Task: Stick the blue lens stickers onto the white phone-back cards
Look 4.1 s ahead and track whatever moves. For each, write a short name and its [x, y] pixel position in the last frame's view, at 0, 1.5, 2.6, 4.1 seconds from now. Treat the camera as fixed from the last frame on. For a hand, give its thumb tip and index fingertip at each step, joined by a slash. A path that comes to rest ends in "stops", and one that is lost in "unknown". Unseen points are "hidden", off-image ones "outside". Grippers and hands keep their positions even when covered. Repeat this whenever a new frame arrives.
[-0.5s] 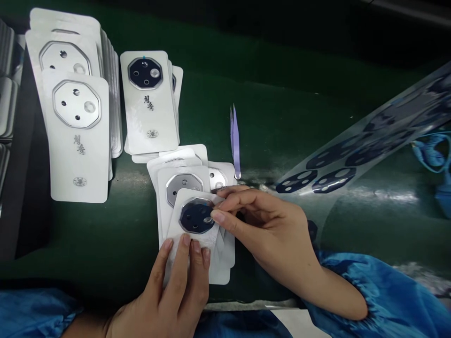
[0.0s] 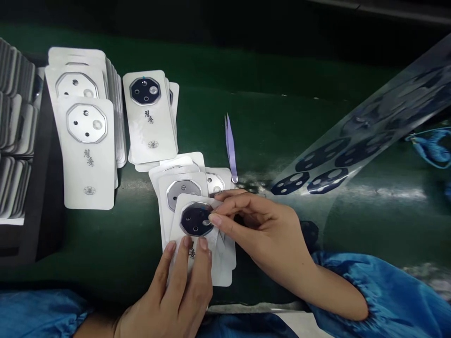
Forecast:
white phone-back card: [192, 246] [187, 250] [145, 98] [144, 110]
blue lens sticker: [197, 220] [193, 222] [139, 59] [142, 79]
small clear sticker backing sheet: hidden [323, 239] [308, 271] outside
left hand: [204, 285]/[209, 256] [208, 299]/[204, 258] [184, 140]/[186, 104] [282, 277]/[293, 248]
right hand: [210, 215]/[214, 216] [208, 198]/[188, 194] [305, 259]/[313, 205] unknown

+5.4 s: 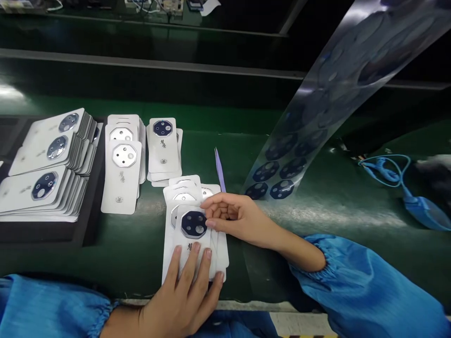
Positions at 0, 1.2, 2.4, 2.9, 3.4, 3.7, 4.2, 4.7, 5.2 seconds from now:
white phone-back card: [190, 247] [191, 260] [190, 261] [190, 260] [190, 260] [190, 260] [189, 260] [188, 258] [186, 255]
blue lens sticker: [194, 223] [202, 236] [202, 234] [203, 234] [203, 234] [202, 235] [202, 234] [201, 234] [196, 232]
left hand: [210, 292]/[221, 273] [212, 300]/[220, 277] [213, 301]/[222, 278] [212, 301]/[222, 278] [211, 297]/[222, 277] [211, 297]/[221, 276] [210, 296]/[220, 276] [206, 295]/[222, 278] [201, 293]/[220, 278]
right hand: [205, 226]/[200, 210] [208, 228]/[208, 230] [208, 227]/[206, 228] [208, 227]/[207, 226] [209, 227]/[207, 226] [209, 228]/[207, 227] [208, 228]/[205, 226] [207, 228]/[212, 222] [195, 216]/[203, 218]

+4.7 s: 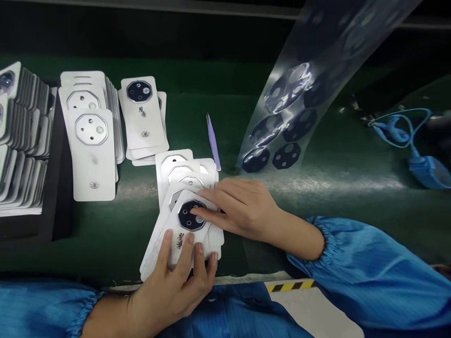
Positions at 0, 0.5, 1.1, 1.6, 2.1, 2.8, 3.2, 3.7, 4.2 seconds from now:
white phone-back card: [180, 240] [179, 240] [175, 240] [171, 257] [123, 114] [131, 114] stops
blue lens sticker: [192, 215] [189, 215] [187, 214] [179, 224] [127, 80] [126, 86] stops
blue lens sticker: hidden hidden hidden hidden hidden hidden hidden [290, 234] [314, 271]
small clear sticker backing sheet: hidden hidden [310, 264] [310, 264] [321, 250] [323, 253] [382, 292] [329, 282] [346, 323]
left hand: [201, 274]/[216, 257] [196, 272]/[214, 257] [179, 302]/[193, 286] [151, 322]/[180, 303] [133, 154]/[142, 128] [181, 160]/[182, 145] [268, 259]/[275, 184] [249, 228]/[253, 212] [244, 232]/[246, 217]
right hand: [197, 209]/[203, 201] [184, 196]/[194, 198] [275, 154]/[259, 137] [253, 178]/[250, 146] [268, 186]/[260, 185] [282, 199]/[263, 180] [308, 227]/[297, 217] [293, 231]/[271, 220] [322, 266]/[307, 264]

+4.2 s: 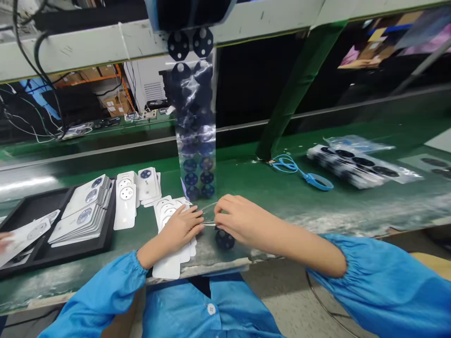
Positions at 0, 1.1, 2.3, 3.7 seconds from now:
white phone-back card: [168, 253] [177, 243] [176, 241] [174, 239]
blue lens sticker: [221, 228] [169, 216] [172, 221] [171, 220]
left hand: [202, 227]/[207, 223] [190, 271]/[191, 247] [172, 258]/[179, 253] [170, 253]/[179, 251]
right hand: [220, 223]/[220, 227] [171, 212]/[178, 211] [176, 218]/[177, 219] [174, 216]/[175, 218]

